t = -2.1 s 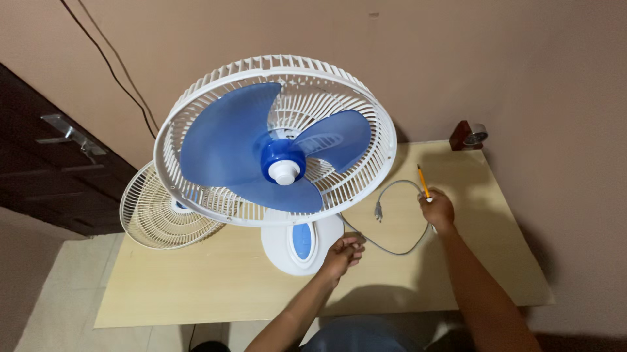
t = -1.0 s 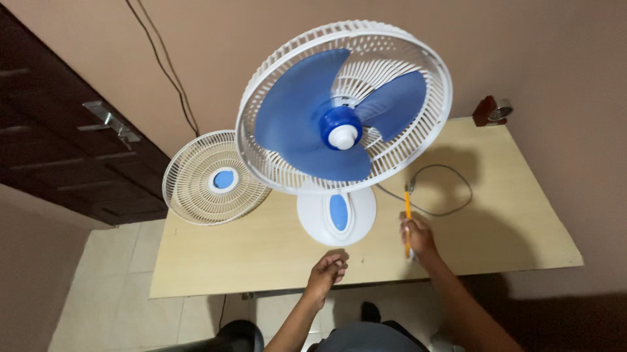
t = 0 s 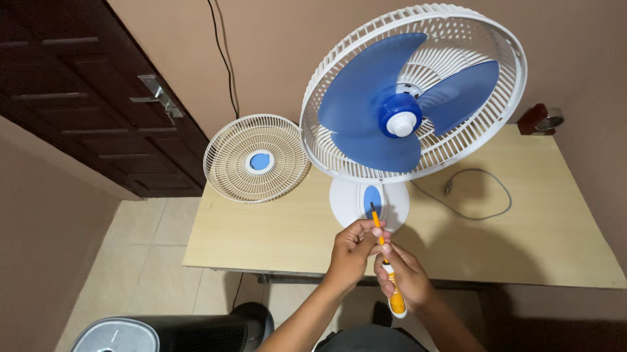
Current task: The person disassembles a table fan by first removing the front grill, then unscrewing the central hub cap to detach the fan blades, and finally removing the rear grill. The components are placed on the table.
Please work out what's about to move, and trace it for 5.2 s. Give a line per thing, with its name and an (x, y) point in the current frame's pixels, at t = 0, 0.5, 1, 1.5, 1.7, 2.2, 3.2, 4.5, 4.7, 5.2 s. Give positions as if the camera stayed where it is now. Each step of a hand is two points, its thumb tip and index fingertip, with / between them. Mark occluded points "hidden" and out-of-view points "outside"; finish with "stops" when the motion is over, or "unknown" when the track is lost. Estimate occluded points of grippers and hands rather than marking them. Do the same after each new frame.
orange and white screwdriver: (387, 262) (389, 252) (394, 237) (400, 228) (401, 222) (404, 223) (405, 226) (424, 225) (422, 231) (403, 222)
left hand: (377, 229)/(384, 224) (381, 217)/(384, 214) (384, 200)/(395, 194) (388, 194)/(400, 189) (395, 195)/(412, 191) (400, 200)/(410, 196) (395, 185)/(406, 174) (375, 226)/(382, 222) (381, 228)/(390, 224) (368, 175)/(355, 144)
right hand: (387, 247)/(372, 255) (388, 238)/(376, 244) (389, 228)/(378, 229) (394, 227)/(381, 229) (395, 217)/(382, 220) (394, 218)/(380, 213) (397, 227)/(395, 201) (434, 226)/(418, 214) (424, 235)/(409, 224) (407, 228)/(396, 215)

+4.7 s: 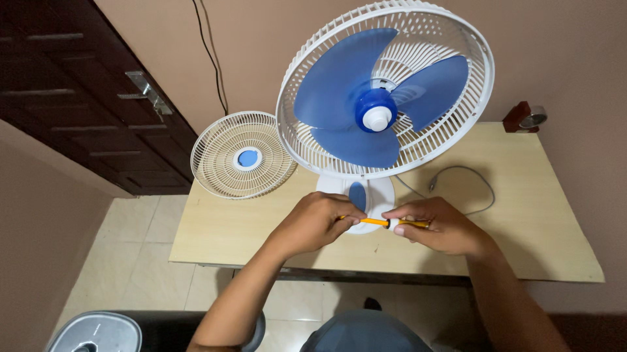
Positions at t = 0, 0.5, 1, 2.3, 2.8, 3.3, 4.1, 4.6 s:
orange and white screwdriver: (386, 223) (372, 216) (366, 234) (427, 219) (417, 221) (418, 214) (413, 219) (413, 219)
white front fan grill: (244, 155) (244, 155) (244, 155) (244, 155) (244, 155) (243, 149) (266, 202) (274, 221)
round blue grill cap: (248, 157) (248, 157) (248, 157) (248, 157) (248, 157) (246, 152) (267, 204) (276, 221)
left hand: (353, 222)/(362, 218) (339, 169)/(328, 139) (342, 181)/(356, 184) (357, 213)/(344, 191) (330, 220)/(316, 202) (267, 193)/(257, 177) (318, 232)/(316, 228) (283, 239)/(270, 210)
right hand: (399, 230)/(386, 219) (384, 223)/(374, 210) (371, 243)/(366, 230) (424, 229)/(427, 216) (418, 225)/(433, 212) (410, 223)/(424, 210) (316, 214)/(316, 218) (333, 209)/(330, 211)

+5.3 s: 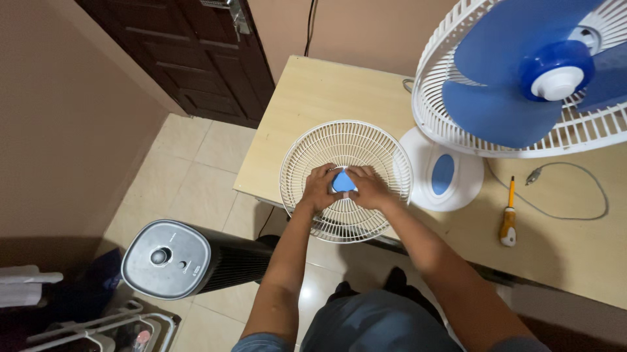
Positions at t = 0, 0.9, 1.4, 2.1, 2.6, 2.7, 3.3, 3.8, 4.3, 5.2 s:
round blue grill cap: (344, 182) (344, 180) (341, 179) (342, 183) (341, 183) (341, 183) (341, 185) (343, 186) (344, 187) (338, 204)
left hand: (346, 198)/(341, 171) (345, 196)/(342, 168) (346, 196)/(342, 169) (343, 199)/(345, 172) (339, 200)/(344, 173) (338, 200)/(345, 173) (336, 199)/(345, 173) (337, 201)/(344, 172) (340, 203)/(346, 175) (329, 167)/(329, 149)
right hand: (348, 194)/(348, 171) (355, 202)/(353, 188) (355, 199)/(354, 188) (353, 204)/(352, 193) (353, 205)/(350, 194) (353, 205)/(350, 194) (355, 206)/(349, 194) (357, 207)/(354, 197) (357, 209)/(354, 198) (355, 199)/(354, 188)

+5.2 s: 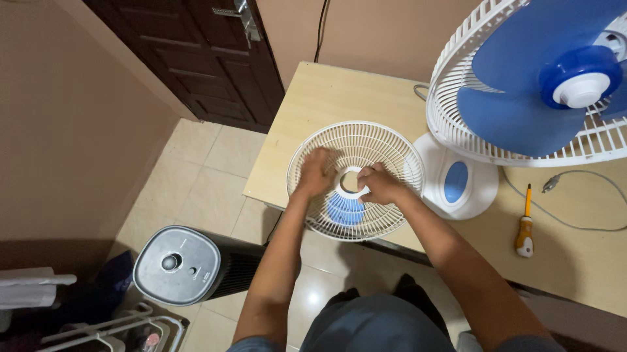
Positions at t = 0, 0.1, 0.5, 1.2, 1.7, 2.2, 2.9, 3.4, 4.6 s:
white front fan grill: (355, 181) (358, 178) (357, 159) (333, 109) stops
round blue grill cap: (345, 208) (345, 208) (345, 208) (343, 206) (344, 202) (338, 185) (300, 185) (303, 200) (303, 200)
blue fan blades: (578, 69) (578, 69) (578, 69) (578, 69) (578, 69) (578, 69) (578, 69) (578, 69) (590, 73)
left hand: (337, 171)/(337, 153) (308, 162)/(299, 150) (317, 200)/(311, 196) (307, 147)/(300, 147) (312, 146)/(305, 152) (322, 186)/(327, 181) (312, 197)/(312, 189) (359, 197)/(353, 175) (536, 122)/(541, 71)
right hand: (363, 203)/(362, 192) (362, 199)/(361, 188) (359, 182)/(361, 172) (346, 234)/(338, 206) (343, 212)/(343, 198) (354, 176)/(340, 178) (416, 240)/(409, 239) (464, 228)/(446, 222) (543, 115)/(579, 95)

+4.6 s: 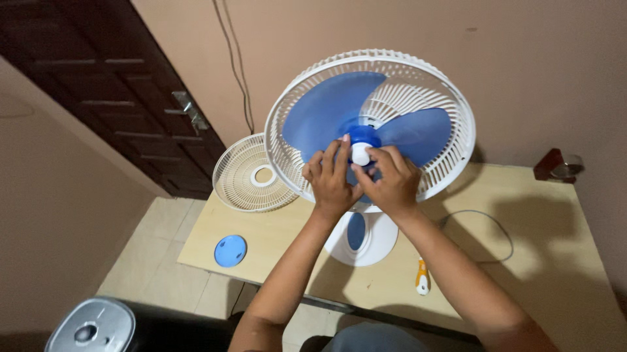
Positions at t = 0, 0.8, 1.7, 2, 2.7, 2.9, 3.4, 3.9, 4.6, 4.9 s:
left hand: (363, 171)/(345, 138) (357, 162)/(378, 133) (353, 163)/(371, 134) (354, 164)/(369, 135) (358, 172)/(362, 135) (357, 170)/(358, 133) (350, 179)/(345, 141) (350, 181)/(341, 141) (348, 186)/(340, 143) (342, 180)/(326, 138)
right hand: (357, 167)/(368, 151) (361, 168)/(374, 155) (359, 167)/(363, 152) (357, 168)/(360, 153) (357, 167)/(368, 152) (356, 167)/(367, 150) (354, 165)/(360, 147) (353, 163)/(361, 149) (351, 161)/(363, 149) (356, 164)/(353, 145)

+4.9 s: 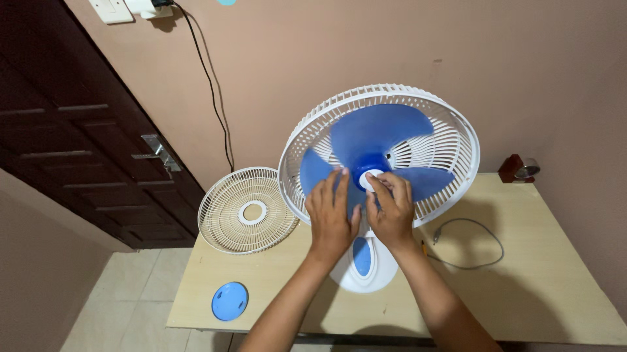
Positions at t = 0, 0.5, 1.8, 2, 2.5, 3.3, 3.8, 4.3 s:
right hand: (370, 192)/(368, 175) (370, 192)/(368, 177) (368, 192)/(369, 175) (367, 192)/(371, 178) (360, 192)/(378, 182) (370, 194)/(370, 178) (363, 192)/(380, 182) (374, 196)/(367, 179)

